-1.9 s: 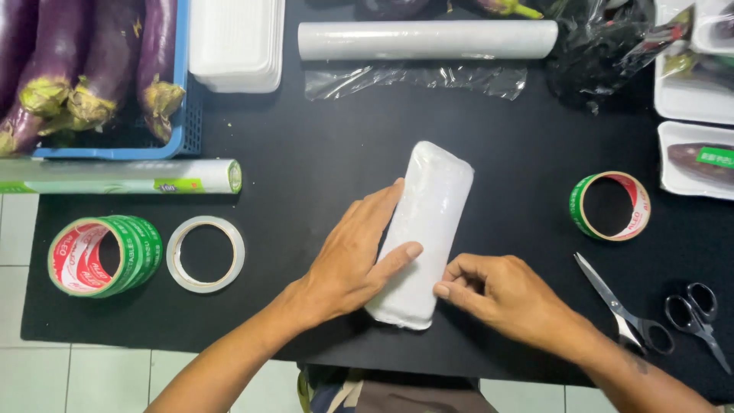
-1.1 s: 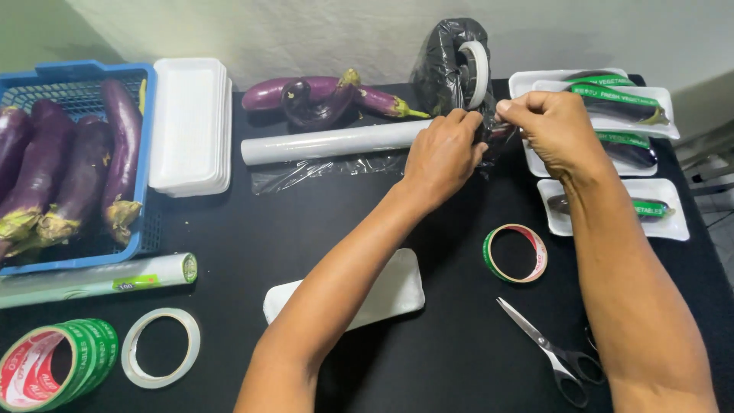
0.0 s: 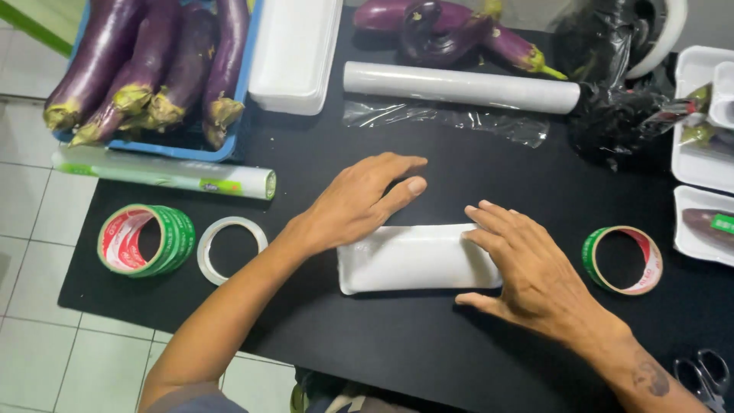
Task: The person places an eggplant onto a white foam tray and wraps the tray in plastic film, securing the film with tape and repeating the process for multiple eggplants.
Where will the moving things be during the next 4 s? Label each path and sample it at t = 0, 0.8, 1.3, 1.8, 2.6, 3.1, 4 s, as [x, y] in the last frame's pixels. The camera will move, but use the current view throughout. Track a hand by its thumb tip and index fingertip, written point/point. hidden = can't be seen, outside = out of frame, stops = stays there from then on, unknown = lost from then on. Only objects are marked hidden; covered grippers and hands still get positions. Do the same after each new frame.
film-wrapped white foam tray with eggplant: [421, 258] [453, 238] [457, 261] [462, 251] [436, 236] [436, 236] [441, 239]
left hand: [420, 182]/[426, 164] [439, 295]/[433, 172] [474, 308]/[454, 208] [462, 300]/[444, 207] [598, 168]/[608, 111] [634, 127]/[624, 101] [424, 237]/[434, 140]
right hand: [456, 300]/[468, 235] [478, 291]/[515, 205] [442, 268]/[474, 283] [447, 260]/[495, 285] [667, 79]/[661, 90] [654, 128]/[656, 140] [562, 234]/[568, 240]

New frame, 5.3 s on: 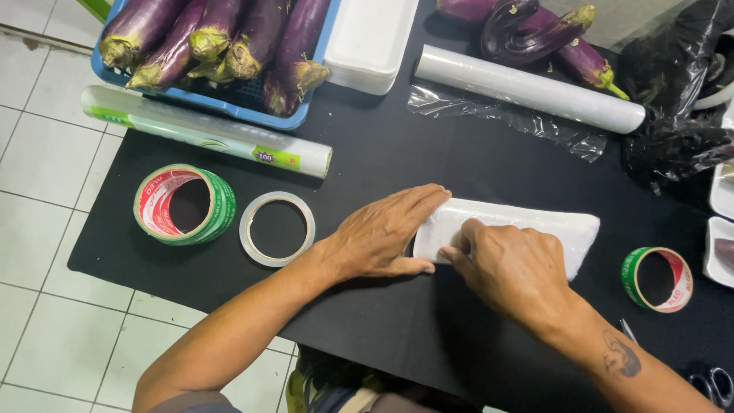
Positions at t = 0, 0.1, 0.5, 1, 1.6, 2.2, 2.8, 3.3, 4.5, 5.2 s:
film-wrapped white foam tray with eggplant: [505, 233] [506, 234] [493, 229] [526, 248] [561, 256] [504, 254] [541, 263] [541, 263] [549, 277] [564, 277]
left hand: [432, 270]/[450, 195] [434, 271]/[452, 196] [412, 251]/[428, 183] [557, 320]/[533, 159] [533, 288]/[584, 183] [570, 269]/[571, 173] outside/[695, 138] outside/[704, 127] [536, 322]/[586, 225] [603, 319]/[624, 259]
right hand: [459, 250]/[472, 254] [477, 258]/[493, 263] [493, 274]/[518, 198] [492, 275]/[515, 201] [598, 270]/[608, 269] outside [725, 160]/[717, 176] [731, 180]/[723, 192] [632, 285]/[613, 302] [627, 272]/[573, 251]

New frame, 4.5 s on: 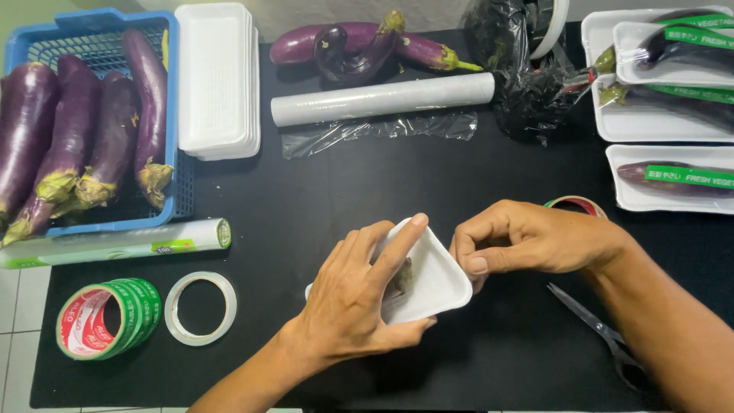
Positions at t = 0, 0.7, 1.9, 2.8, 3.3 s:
film-wrapped white foam tray with eggplant: [407, 280] [395, 284] [330, 289] [365, 242] [364, 243]
left hand: [428, 321]/[416, 223] [418, 319]/[428, 253] [313, 247]/[400, 237] [293, 187]/[316, 204] [294, 186]/[316, 211]
right hand: [467, 267]/[474, 284] [441, 262]/[428, 246] [380, 218]/[363, 217] [371, 209]/[351, 200] [371, 209]/[353, 201]

